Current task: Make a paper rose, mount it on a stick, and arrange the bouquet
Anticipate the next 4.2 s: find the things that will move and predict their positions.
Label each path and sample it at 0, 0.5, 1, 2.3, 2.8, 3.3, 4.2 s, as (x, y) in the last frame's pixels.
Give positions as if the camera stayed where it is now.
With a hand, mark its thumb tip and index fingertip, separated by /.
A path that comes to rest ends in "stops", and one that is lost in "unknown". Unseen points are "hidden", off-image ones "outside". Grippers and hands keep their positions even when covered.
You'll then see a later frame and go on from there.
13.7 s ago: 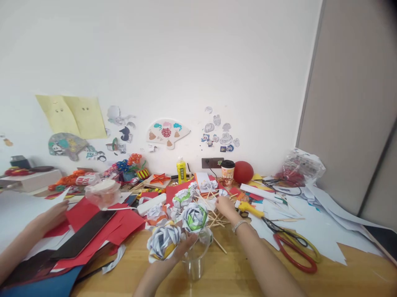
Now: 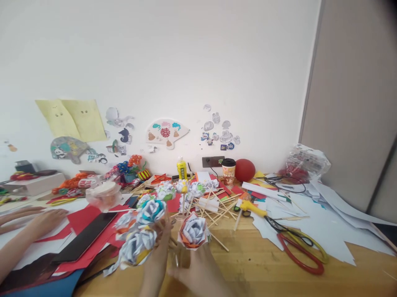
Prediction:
clear plastic cup for paper roses: (174, 258) (210, 244) (220, 235) stops
green and white paper rose on a stick: (146, 203) (181, 201) (193, 198) (193, 191) (191, 192) (192, 193) (190, 195)
orange and white paper rose on a stick: (194, 231) (190, 209) (209, 203) (206, 197) (204, 197) (204, 199) (202, 201)
large red paper sheet: (174, 200) (174, 200) (177, 198) (131, 170) (98, 199) (110, 204) (110, 204)
right hand: (173, 275)/(181, 233) (207, 231)/(209, 213) (222, 222)/(224, 216) (222, 220)/(224, 215) (221, 221)/(223, 213) (221, 222)/(224, 206) (221, 223)/(224, 204)

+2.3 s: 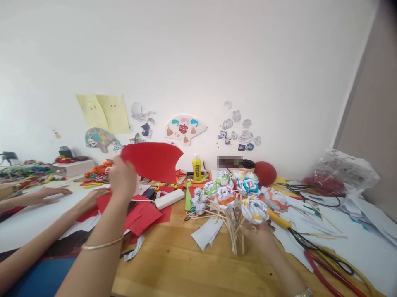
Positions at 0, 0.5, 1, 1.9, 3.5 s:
clear plastic cup for paper roses: (238, 238) (238, 238) (238, 240) (238, 239) (226, 243)
green and white paper rose on a stick: (210, 189) (208, 189) (208, 190) (206, 193) (197, 199)
orange and white paper rose on a stick: (225, 196) (225, 197) (224, 198) (223, 198) (229, 212)
large red paper sheet: (152, 162) (122, 185) (79, 201) stops
left hand: (128, 161)/(122, 160) (97, 201)/(92, 198) (195, 200)/(192, 198) unknown
right hand: (242, 224)/(243, 218) (240, 224)/(242, 216) (240, 225)/(243, 209) (239, 226)/(242, 207) (223, 232)/(220, 217)

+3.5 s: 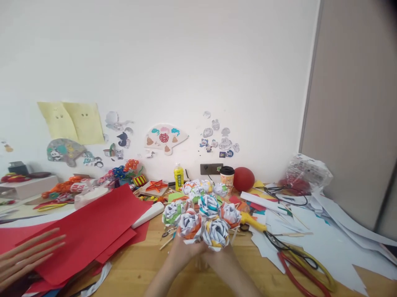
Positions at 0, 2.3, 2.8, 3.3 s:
clear plastic cup for paper roses: (202, 257) (173, 260) (173, 257) (175, 250)
orange and white paper rose on a stick: (190, 225) (173, 230) stops
small orange and white paper rose on a stick: hidden hidden (249, 164) (203, 147)
left hand: (207, 240)/(206, 222) (168, 237)/(172, 223) (172, 235)/(169, 222) (174, 234)/(166, 218)
right hand: (200, 246)/(197, 229) (206, 204)/(208, 205) (226, 179)/(224, 184) (185, 180)/(185, 185)

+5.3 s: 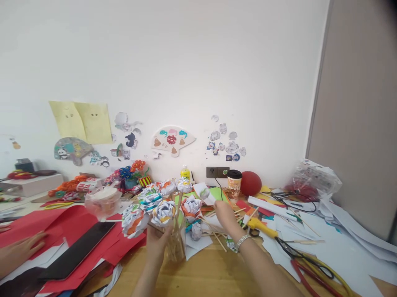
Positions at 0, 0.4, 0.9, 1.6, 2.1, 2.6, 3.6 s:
clear plastic cup for paper roses: (176, 244) (180, 247) (180, 248) (180, 248) (180, 249) (179, 249) (184, 252)
orange and white paper rose on a stick: (192, 206) (187, 213) (192, 208) hidden hidden hidden hidden
green and white paper rose on a stick: hidden (310, 228) (214, 215) (203, 202) (192, 211) (187, 218) (187, 218)
small white paper rose on a stick: (196, 232) (196, 232) hidden hidden hidden (198, 236) (211, 145)
left hand: (169, 221)/(159, 213) (176, 221)/(166, 213) (178, 223)/(167, 212) (180, 225)/(169, 212) (179, 228)/(174, 221) (177, 228)/(174, 224) (179, 232)/(178, 229)

